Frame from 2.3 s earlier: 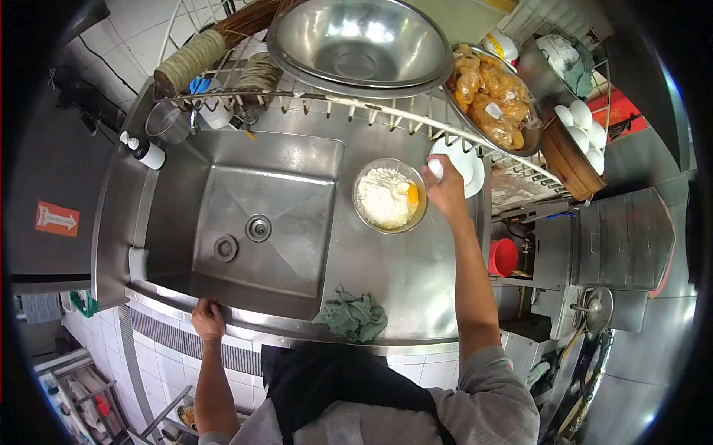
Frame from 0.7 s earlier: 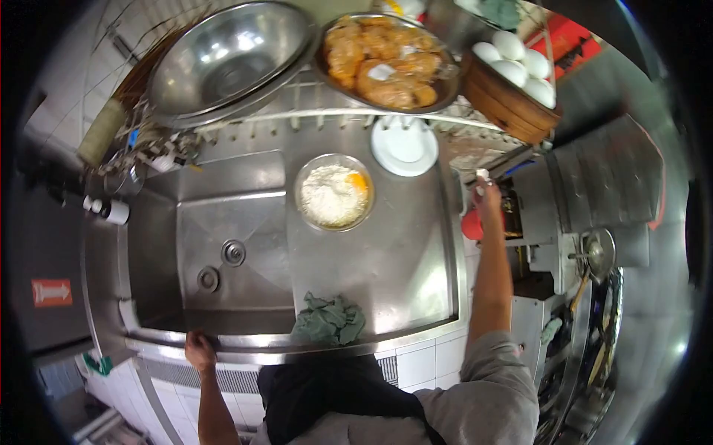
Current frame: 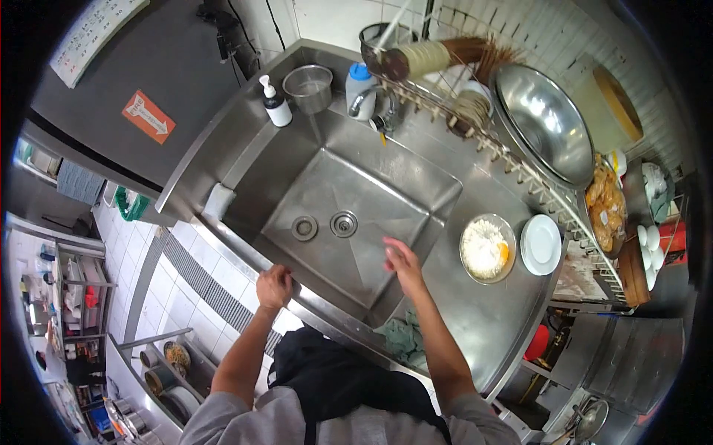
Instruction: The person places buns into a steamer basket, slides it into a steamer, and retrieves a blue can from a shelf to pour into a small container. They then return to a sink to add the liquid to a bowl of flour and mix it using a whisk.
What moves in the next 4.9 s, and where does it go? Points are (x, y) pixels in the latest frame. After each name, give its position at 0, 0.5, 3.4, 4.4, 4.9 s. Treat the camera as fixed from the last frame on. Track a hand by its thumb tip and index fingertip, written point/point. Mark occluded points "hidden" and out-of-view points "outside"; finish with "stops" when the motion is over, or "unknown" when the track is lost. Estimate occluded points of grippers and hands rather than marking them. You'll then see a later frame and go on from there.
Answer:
left hand: (287, 276)/(289, 273) (275, 288)/(277, 284) (149, 314)/(151, 314) unknown
right hand: (386, 251)/(384, 243) (384, 143)/(377, 142) (141, 229)/(144, 227) unknown

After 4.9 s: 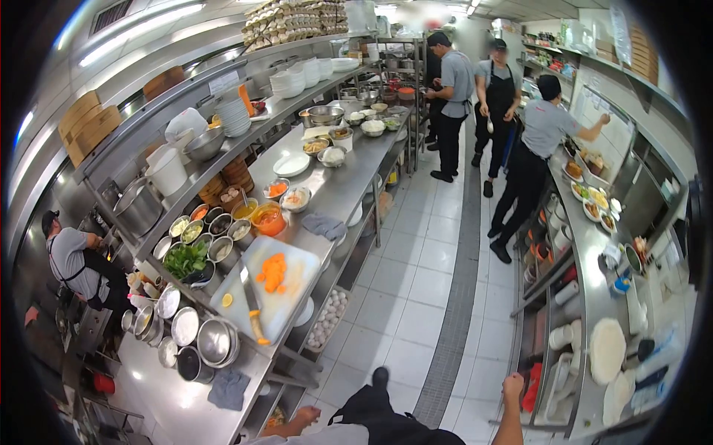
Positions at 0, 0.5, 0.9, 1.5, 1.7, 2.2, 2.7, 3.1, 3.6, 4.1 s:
clear plastic bag: hidden hidden (437, 144) (422, 211) (420, 217) (383, 209) (374, 248) (349, 281) (228, 339) (192, 426)
white bun: hidden hidden hidden hidden (412, 188) (372, 182) (369, 215) (321, 265) (201, 343) (181, 434)
white bun: hidden hidden hidden hidden (402, 198) (373, 194) (378, 229) (334, 278) (219, 347) (174, 425)
brown bamboo steamer basket: (164, 83) (164, 83) (164, 83) (164, 83) (164, 83) (164, 83) (167, 80) (160, 140) (224, 411) (214, 424)

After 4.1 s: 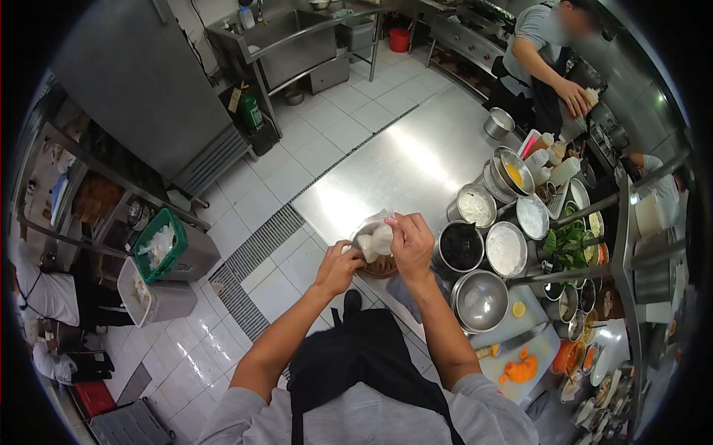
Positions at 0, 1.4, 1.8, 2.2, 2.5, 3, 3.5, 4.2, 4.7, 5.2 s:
white bun: (368, 246) (378, 216) (372, 212) (375, 211) (385, 221) (381, 212) (376, 218) (387, 211) (384, 177) (392, 83)
white bun: (383, 238) hidden (362, 228) (362, 234) (379, 245) (368, 229) (362, 226) (376, 218) (366, 180) (380, 80)
brown bamboo steamer basket: (377, 254) (365, 229) (365, 229) (374, 234) (372, 240) (372, 235) (372, 237) (384, 226) (373, 203) (385, 106)
left hand: (356, 269)/(365, 263) (125, 225)/(113, 225) (259, 195)/(270, 180) (354, 215)/(377, 212) (369, 221)/(390, 217) (380, 212)/(398, 209) (371, 208)/(387, 224) (374, 207)/(395, 215) (376, 167)/(400, 170) (384, 80)/(402, 80)
right hand: (395, 221)/(393, 219) (355, 219)/(395, 217) (352, 227)/(375, 216) (354, 231)/(376, 228) (375, 241)/(393, 249) (359, 222)/(375, 227) (352, 222)/(369, 218) (361, 217)/(366, 211) (369, 185)/(383, 192) (372, 83)/(389, 77)

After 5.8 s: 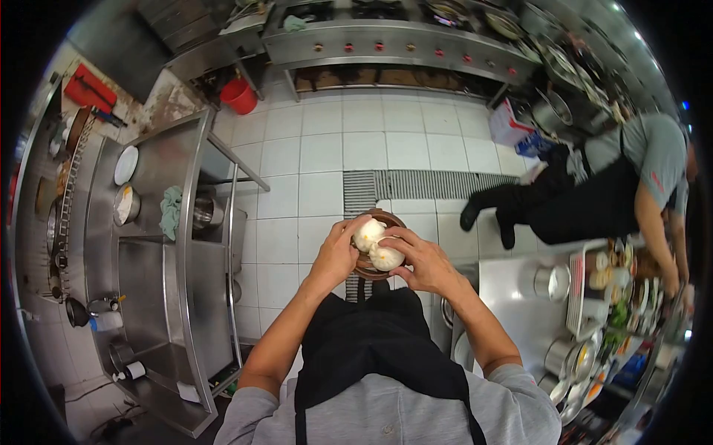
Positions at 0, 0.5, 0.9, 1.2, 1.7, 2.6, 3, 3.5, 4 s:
white bun: (369, 234) (272, 136) (206, 111) (182, 114) (164, 73) (178, 74) (201, 28) outside outside
white bun: (387, 255) (276, 138) (230, 105) (204, 86) (174, 65) (191, 63) (213, 22) outside outside
brown bamboo steamer basket: (377, 245) (284, 143) (222, 115) (194, 116) (177, 115) (190, 75) (211, 31) outside outside
steel steamer drawer: hidden hidden hidden hidden outside outside outside outside (155, 7)
left hand: (352, 247)/(367, 217) (263, 152)/(268, 124) (204, 124)/(196, 107) (185, 125)/(172, 118) (172, 108)/(179, 103) (177, 72)/(193, 61) (195, 45)/(196, 44) outside (150, 10)/(150, 11)
right hand: (396, 274)/(386, 245) (279, 155)/(275, 122) (215, 120)/(208, 99) (188, 114)/(178, 103) (169, 74)/(162, 69) (187, 48)/(188, 53) (212, 15)/(214, 19) outside outside

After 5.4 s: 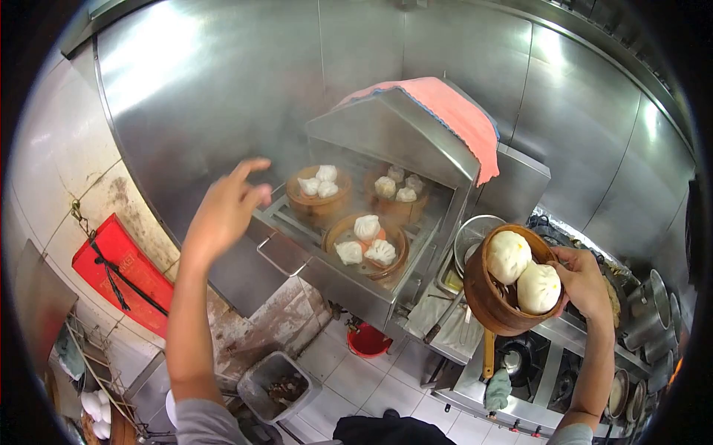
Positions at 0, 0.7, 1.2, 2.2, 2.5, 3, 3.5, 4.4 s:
white bun: (508, 256) (392, 182) (300, 191) hidden hidden hidden hidden hidden
white bun: (538, 288) (429, 202) (314, 203) hidden hidden hidden hidden hidden
brown bamboo steamer basket: (517, 280) (409, 210) (308, 203) hidden hidden hidden hidden hidden
steel steamer drawer: (317, 271) (317, 271) (301, 258) (365, 179) (378, 171) hidden hidden hidden
left hand: (268, 199)/(267, 176) (270, 161)/(265, 152) (277, 262)/(277, 261) (342, 175)/(340, 174) (363, 191)/(358, 190) outside unknown
right hand: (551, 264)/(540, 261) (451, 188)/(448, 198) (331, 189)/(336, 191) (455, 393)/(446, 400) (450, 402)/(444, 408) outside unknown

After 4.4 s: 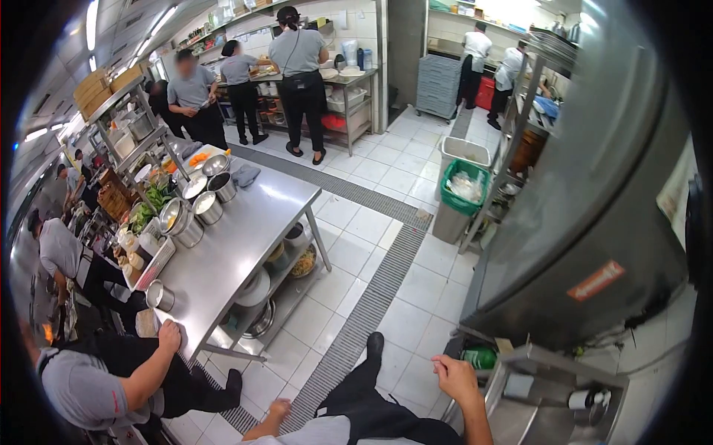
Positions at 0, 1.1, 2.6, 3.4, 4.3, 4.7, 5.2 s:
left hand: (291, 403)/(291, 400) (361, 220)/(359, 221) (326, 155)/(325, 158) (254, 139)/(254, 142) (194, 121)/(194, 122) (195, 137)/(195, 139) (198, 125)/(199, 126)
right hand: (439, 366)/(436, 362) (435, 145)/(433, 144) (320, 91)/(320, 92) (254, 90)/(253, 91) (212, 102)/(211, 104) (201, 100)/(201, 102) (206, 97)/(207, 98)

